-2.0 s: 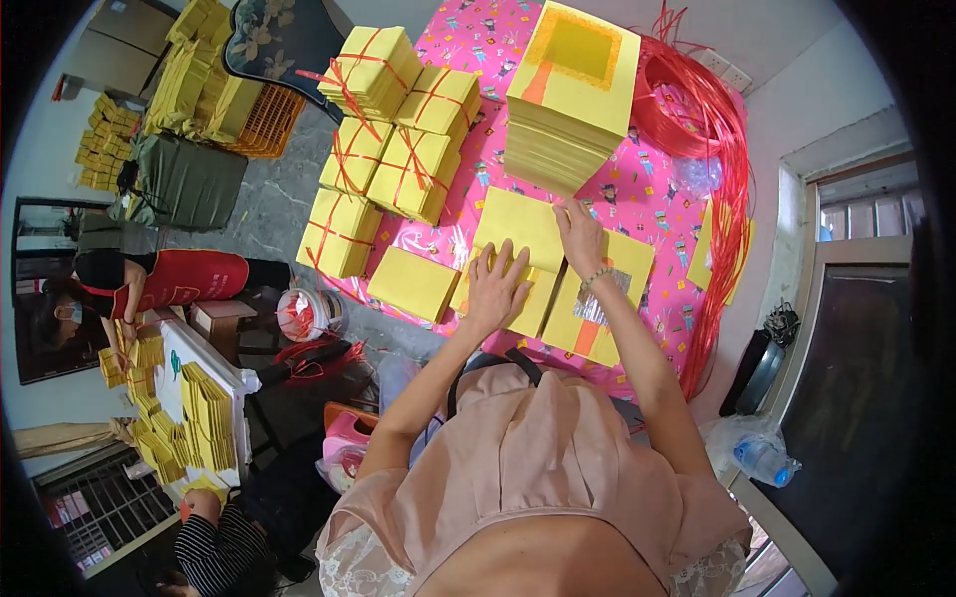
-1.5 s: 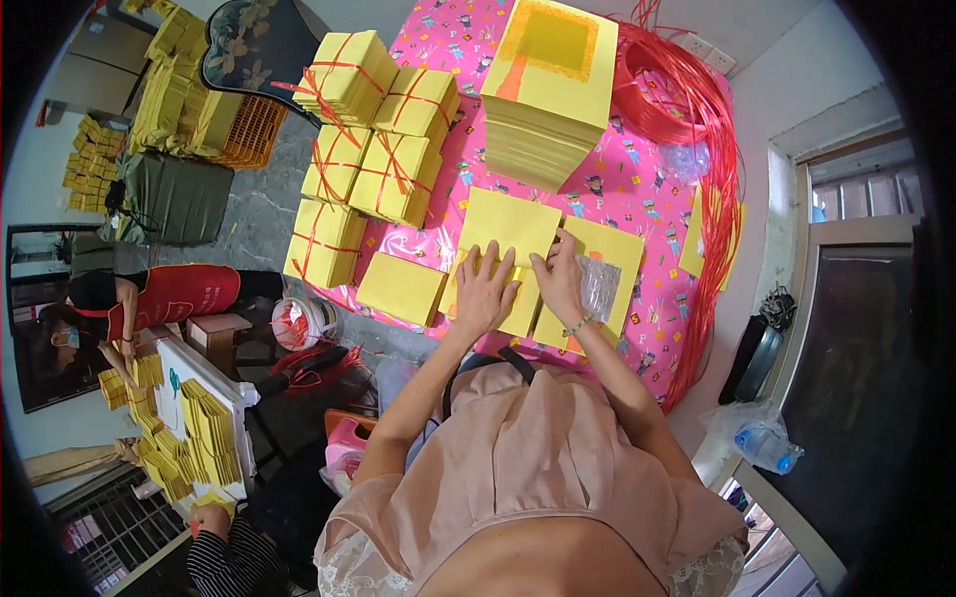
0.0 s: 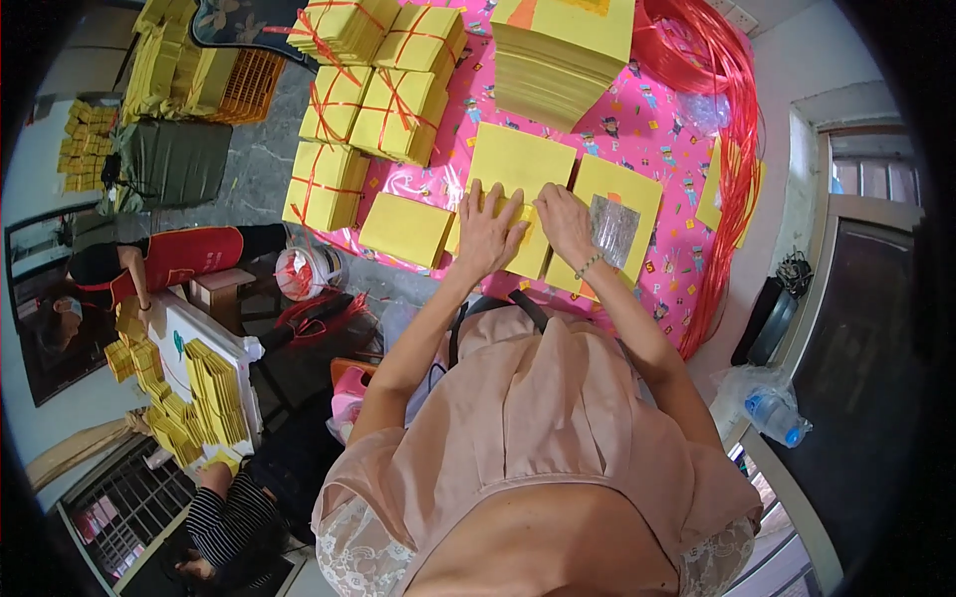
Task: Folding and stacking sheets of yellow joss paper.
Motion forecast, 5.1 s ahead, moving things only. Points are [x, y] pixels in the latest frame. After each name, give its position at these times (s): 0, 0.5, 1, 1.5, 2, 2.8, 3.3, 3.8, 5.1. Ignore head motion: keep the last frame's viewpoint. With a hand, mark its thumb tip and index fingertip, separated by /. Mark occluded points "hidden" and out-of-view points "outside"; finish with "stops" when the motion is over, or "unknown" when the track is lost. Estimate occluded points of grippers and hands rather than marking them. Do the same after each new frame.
yellow joss paper with gold foil: [523, 164] [520, 162] [518, 161] [518, 154] [401, 213] [409, 222] [411, 221] [403, 224] [392, 225]
left hand: [523, 225]/[519, 191] [511, 226]/[507, 191] [502, 218]/[495, 190] [511, 177]/[476, 175] [388, 233]/[371, 232] [397, 243]/[378, 244] [401, 243]/[376, 241] [390, 246]/[361, 239] [476, 256]/[461, 221]
right hand: [536, 204]/[546, 198] [530, 203]/[541, 198] [530, 202]/[538, 185] [531, 199]/[535, 192] [535, 229]/[534, 212] [542, 240]/[538, 228] [527, 273]/[527, 244] [526, 264]/[529, 255] [529, 250]/[538, 252]

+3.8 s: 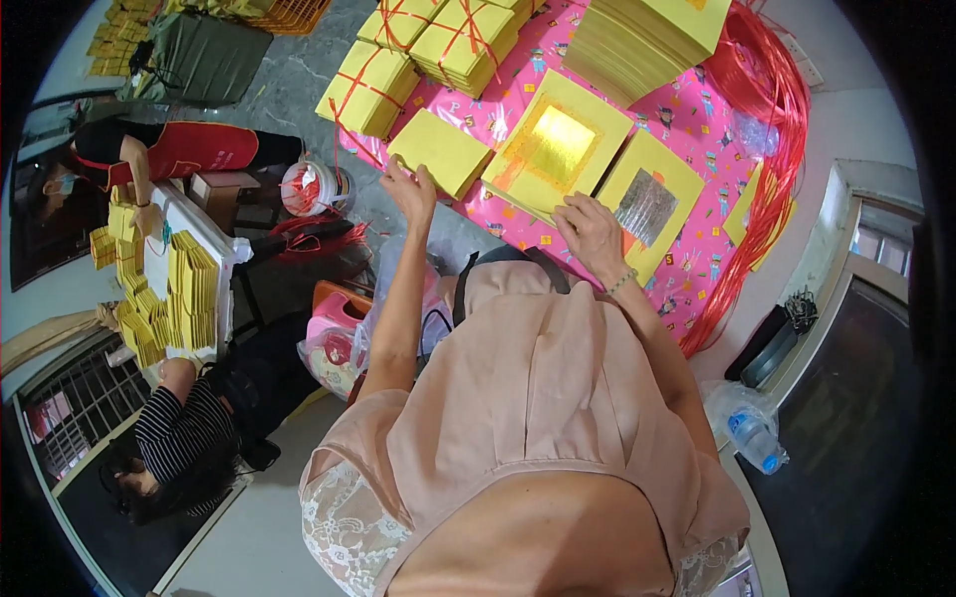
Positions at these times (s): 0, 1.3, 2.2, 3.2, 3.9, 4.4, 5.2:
left hand: [419, 169]/[392, 154] [509, 197]/[503, 159] [509, 174]/[506, 161] [510, 189]/[510, 156] [509, 189]/[508, 157] [510, 176]/[506, 158] [518, 174]/[521, 144]
right hand: [558, 219]/[563, 211] [566, 205]/[573, 211] [555, 218]/[568, 202] [566, 198]/[580, 199] [565, 199]/[578, 201] [559, 201]/[573, 200] [555, 203]/[566, 193]

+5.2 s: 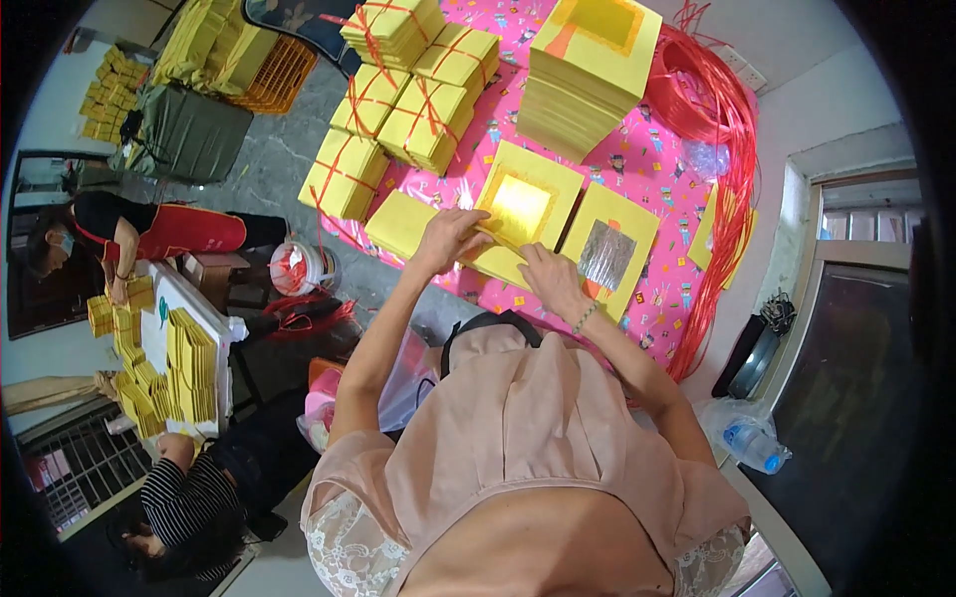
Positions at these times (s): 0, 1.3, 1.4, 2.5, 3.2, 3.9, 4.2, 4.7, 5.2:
yellow joss paper with gold foil: [523, 203] [532, 182] [532, 182] [537, 179] [531, 180] [530, 176] [515, 177] [406, 223] [408, 229]
left hand: [486, 243]/[485, 214] [532, 243]/[526, 205] [531, 243]/[526, 206] [529, 242]/[525, 207] [517, 244]/[514, 211] [524, 202]/[480, 185] [513, 193]/[474, 183] [396, 234]/[377, 230] [399, 244]/[374, 239]
right hand: [522, 265]/[531, 254] [558, 180]/[567, 169] [558, 180]/[567, 169] [534, 222]/[542, 221] [535, 227]/[542, 221] [545, 215]/[551, 214] [535, 218]/[536, 207] [548, 247]/[545, 234] [548, 251]/[544, 238]

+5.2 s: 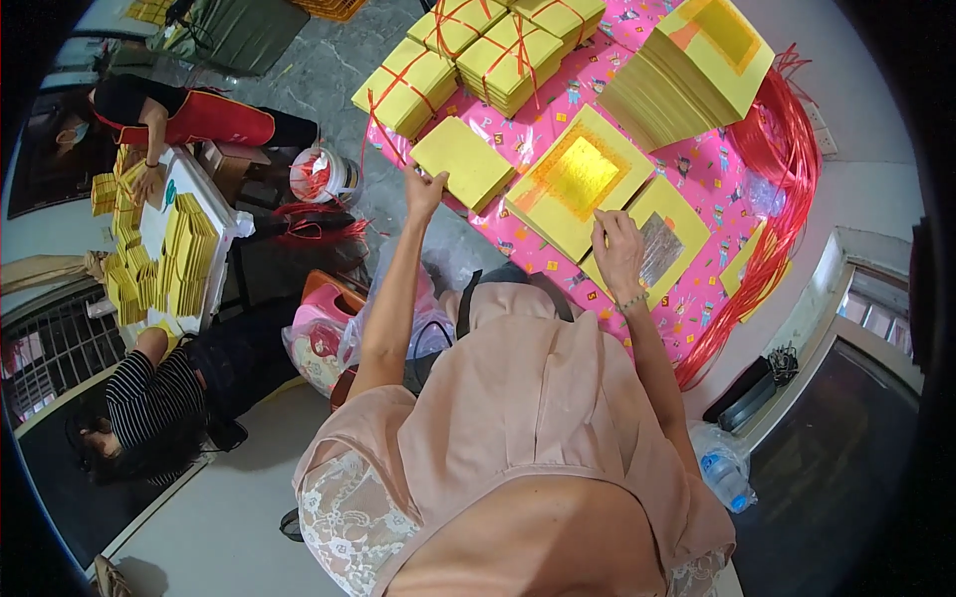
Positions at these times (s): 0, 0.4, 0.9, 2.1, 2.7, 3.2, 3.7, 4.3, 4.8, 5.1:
yellow joss paper with gold foil: [580, 179] [580, 179] [583, 179] [586, 177] [584, 176] [584, 177] [589, 173] [599, 158] stops
left hand: [443, 173]/[418, 162] [450, 171]/[418, 157] [463, 175]/[440, 146] [472, 173]/[463, 148] [523, 211]/[518, 177] [526, 210]/[521, 174] [538, 198]/[539, 180] [581, 206]/[594, 172] stops
right hand: [599, 227]/[598, 212] [588, 233]/[591, 219] [563, 249]/[572, 232] [578, 234]/[580, 235] [580, 231]/[581, 232] [580, 231]/[580, 233] [580, 231]/[585, 220] [630, 162]/[637, 155] stops

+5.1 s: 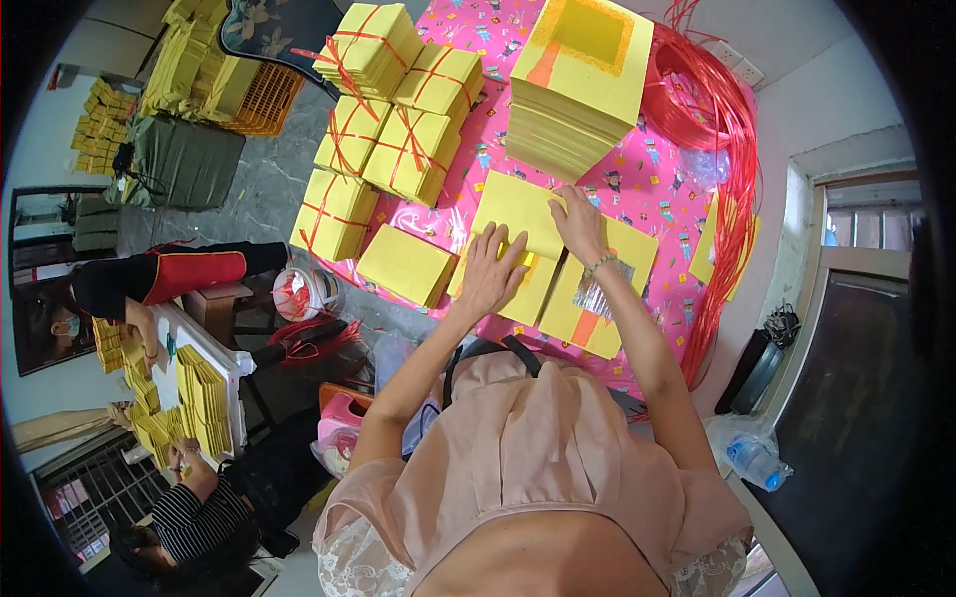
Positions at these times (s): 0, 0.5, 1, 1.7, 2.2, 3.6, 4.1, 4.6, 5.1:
yellow joss paper with gold foil: [521, 215] [523, 215] [526, 215] [524, 215] [526, 210] [520, 208] [515, 208] [401, 250] [413, 251]
left hand: [524, 269]/[523, 234] [523, 269]/[524, 234] [521, 269]/[523, 235] [522, 269]/[523, 234] [525, 266]/[525, 233] [520, 249]/[501, 227] [507, 226]/[486, 223] [388, 267]/[377, 264] [394, 270]/[381, 269]
right hand: [554, 202]/[559, 193] [554, 203]/[562, 193] [548, 248]/[572, 222] [548, 250]/[564, 230] [531, 251]/[542, 246] [536, 247]/[544, 232] [526, 252]/[530, 243] [545, 286]/[546, 261] [549, 291]/[548, 269]

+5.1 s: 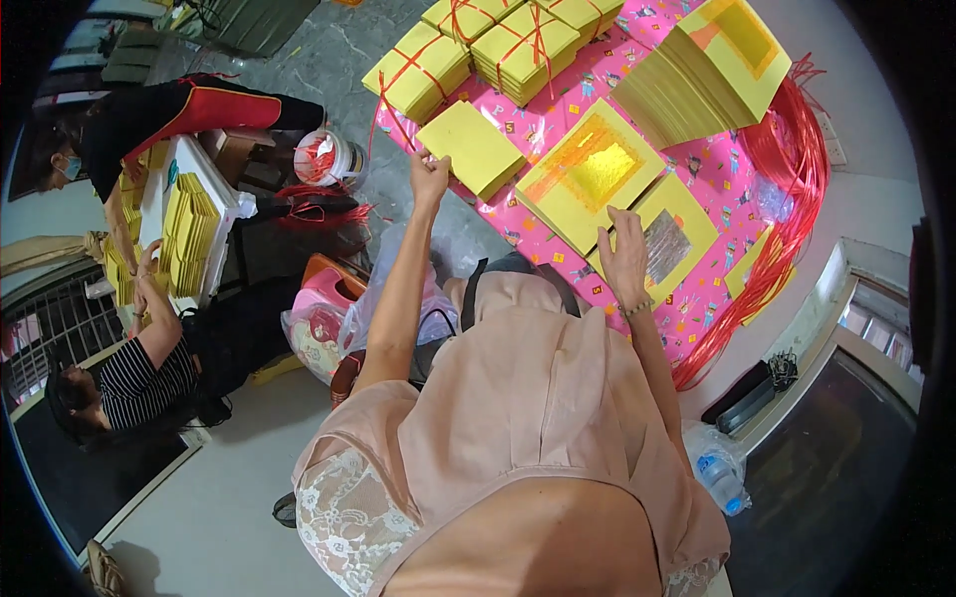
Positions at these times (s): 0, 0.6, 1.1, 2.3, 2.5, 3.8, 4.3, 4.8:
right hand: [602, 230]/[609, 208] [566, 247]/[579, 220] [577, 233]/[580, 231] [581, 227]/[586, 227] [586, 222]/[589, 224] [587, 224]/[587, 224] [587, 225]/[587, 225] [584, 235]/[585, 226]

